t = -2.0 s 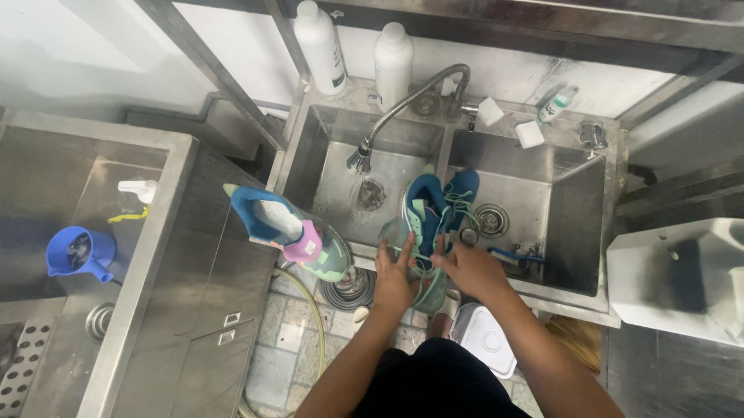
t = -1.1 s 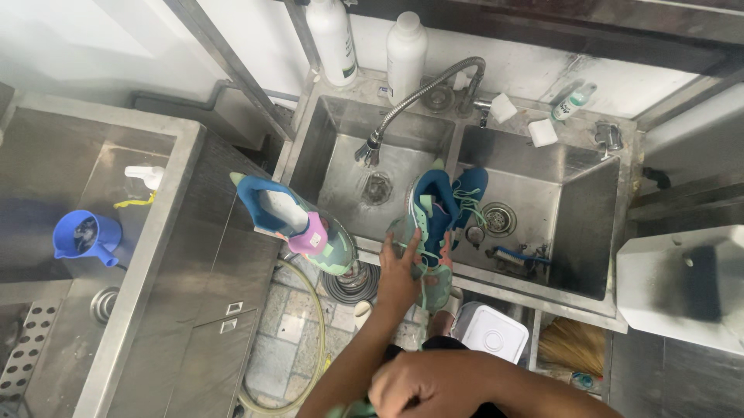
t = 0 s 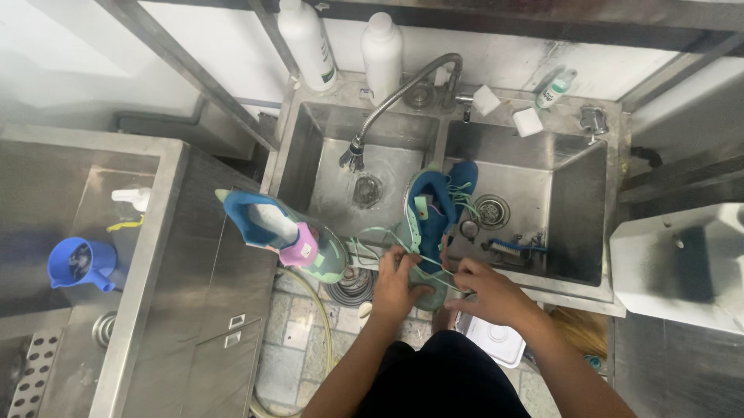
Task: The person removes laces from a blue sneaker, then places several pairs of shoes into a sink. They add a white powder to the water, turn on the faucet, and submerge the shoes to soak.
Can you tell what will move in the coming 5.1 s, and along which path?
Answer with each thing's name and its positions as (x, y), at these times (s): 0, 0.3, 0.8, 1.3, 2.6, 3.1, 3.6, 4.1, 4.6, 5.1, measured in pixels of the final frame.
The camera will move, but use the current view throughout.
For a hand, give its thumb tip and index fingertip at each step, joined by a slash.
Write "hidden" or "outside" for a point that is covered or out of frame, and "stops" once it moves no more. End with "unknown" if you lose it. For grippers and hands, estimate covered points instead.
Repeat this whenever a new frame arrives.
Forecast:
mint green shoelace: (418, 260) (419, 257) (507, 266) (430, 264) (469, 251) (463, 266) (494, 234) (494, 191) stops
left hand: (432, 294)/(419, 261) (430, 286)/(410, 253) (431, 286)/(404, 253) (439, 284)/(394, 234) (446, 279)/(440, 249) (435, 278)/(438, 255) (434, 264)/(430, 232) (446, 231)/(446, 208) (445, 238)/(436, 230) (435, 240)/(434, 241)
right hand: (454, 305)/(465, 293) (470, 303)/(486, 304) (623, 234)/(629, 247) (438, 293)/(447, 294) (456, 262)/(470, 252) (448, 290)/(449, 270) (497, 212)/(502, 223) (451, 208)/(454, 199) (454, 226)/(453, 212) (459, 231)/(458, 217)

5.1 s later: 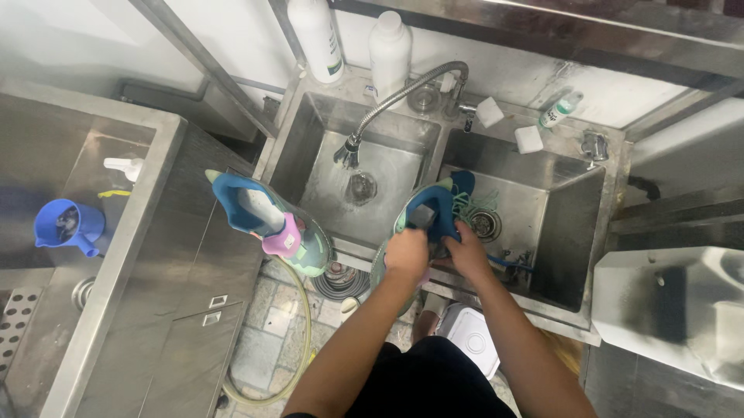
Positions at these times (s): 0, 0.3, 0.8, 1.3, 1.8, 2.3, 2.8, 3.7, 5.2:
blue, green and pink sneaker: (418, 244) (417, 247) (411, 256) (410, 257) (412, 249) (404, 255) (409, 250) (418, 224) (397, 249)
blue insole: (421, 218) (419, 226) (388, 206) (440, 199) (489, 219) (451, 225) stops
left hand: (420, 244)/(419, 245) (412, 245)/(408, 242) (385, 222)/(381, 224) (419, 210)/(417, 201) (399, 244)/(392, 221) (382, 244)/(383, 240) (344, 252)/(369, 242) (352, 240)/(347, 230) outside
right hand: (445, 238)/(446, 224) (443, 234)/(445, 224) (430, 237)/(439, 221) (469, 225)/(471, 214) (503, 247)/(504, 238) (459, 237)/(479, 218) (484, 221)/(450, 213) (482, 227)/(482, 206) (409, 302)/(444, 296)

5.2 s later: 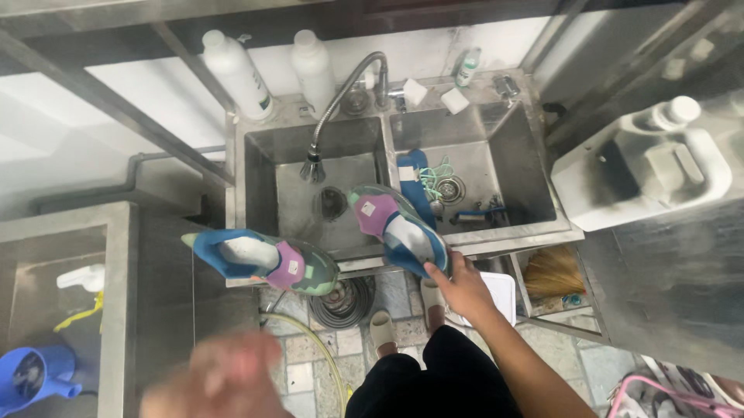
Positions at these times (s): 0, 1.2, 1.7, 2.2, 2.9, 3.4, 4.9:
blue, green and pink sneaker: (395, 230) (429, 220) (433, 225) stops
left hand: outside (453, 241)/(436, 230) (719, 414)/(714, 402) outside/(722, 375) outside outside outside/(688, 394)
right hand: (428, 265)/(453, 250) outside outside outside outside outside outside

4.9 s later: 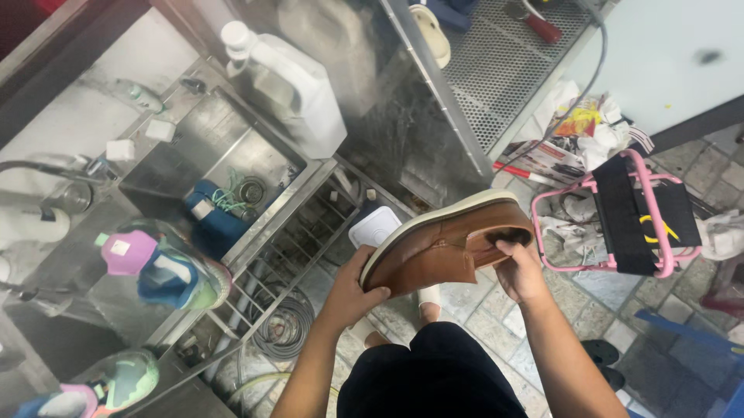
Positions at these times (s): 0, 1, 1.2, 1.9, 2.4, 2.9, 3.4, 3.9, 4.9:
brown leather loafer: (442, 246) (582, 355) (589, 340) (590, 256) (552, 238) (553, 240) (582, 266) (632, 267) (688, 213)
brown leather loafer: hidden (522, 247) (522, 247) (522, 247) (522, 247) (524, 245) (542, 275) (570, 271) (620, 239)
brown insole with blue edge: (474, 121) (474, 121) (474, 121) (474, 121) (461, 234) (472, 233) (519, 241) (420, 130) (401, 139)
left hand: (388, 292)/(383, 257) (511, 294)/(502, 300) (522, 281)/(514, 291) (486, 239)/(478, 235) (467, 239)/(451, 226) (476, 232)/(471, 226) (556, 205)/(559, 196) (475, 94)/(438, 93) (469, 137)/(442, 154)
right hand: (502, 244)/(498, 220) (619, 402)/(630, 374) (620, 386)/(629, 371) (585, 282)/(590, 282) (550, 268)/(551, 264) (531, 269)/(534, 268) (561, 285)/(557, 283) (598, 297)/(593, 289) (665, 250)/(673, 243)

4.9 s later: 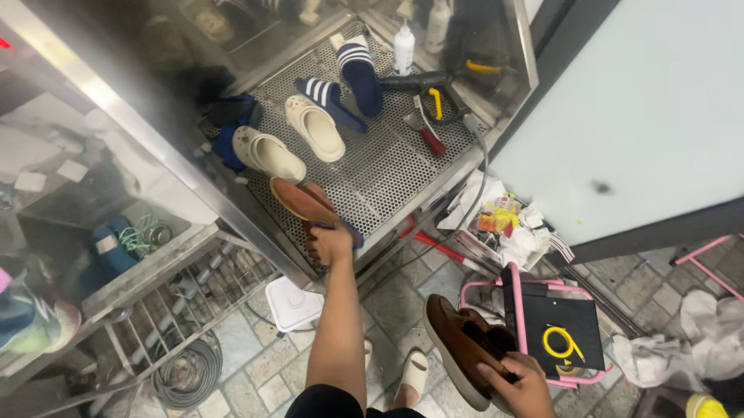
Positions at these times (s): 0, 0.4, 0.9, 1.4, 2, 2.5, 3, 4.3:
blue, green and pink sneaker: (33, 319) (33, 319) (33, 319) (33, 319) (33, 319) (18, 298) (19, 299) hidden
brown leather loafer: (491, 341) (464, 329) (315, 361) (40, 335) outside outside (38, 220) (52, 242)
brown leather loafer: (463, 351) (443, 352) (320, 389) (75, 355) (5, 250) outside (33, 245) (20, 265)
brown insole with blue edge: (308, 207) (370, 234) (253, 375) (126, 304) (74, 213) (74, 213) hidden hidden
brown insole with blue edge: (328, 216) (372, 256) (246, 395) (135, 320) (105, 200) (105, 200) hidden hidden
left hand: (338, 221)/(315, 232) (379, 268)/(355, 248) (216, 411)/(216, 374) (47, 327)/(57, 316) outside outside outside (128, 375)/(137, 350)
right hand: (482, 374)/(495, 367) (456, 364)/(475, 350) (333, 401)/(348, 373) (105, 359)/(128, 339) (44, 255)/(65, 242) (20, 266)/(41, 249) (82, 266)/(88, 251) (249, 406)/(262, 397)

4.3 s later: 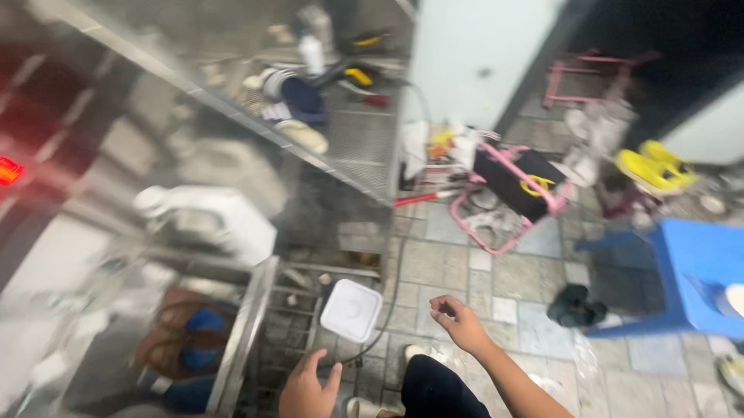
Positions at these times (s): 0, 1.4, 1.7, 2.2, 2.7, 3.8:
left hand: (336, 366)/(321, 355) outside outside outside outside outside
right hand: (434, 315)/(434, 305) outside outside outside outside outside

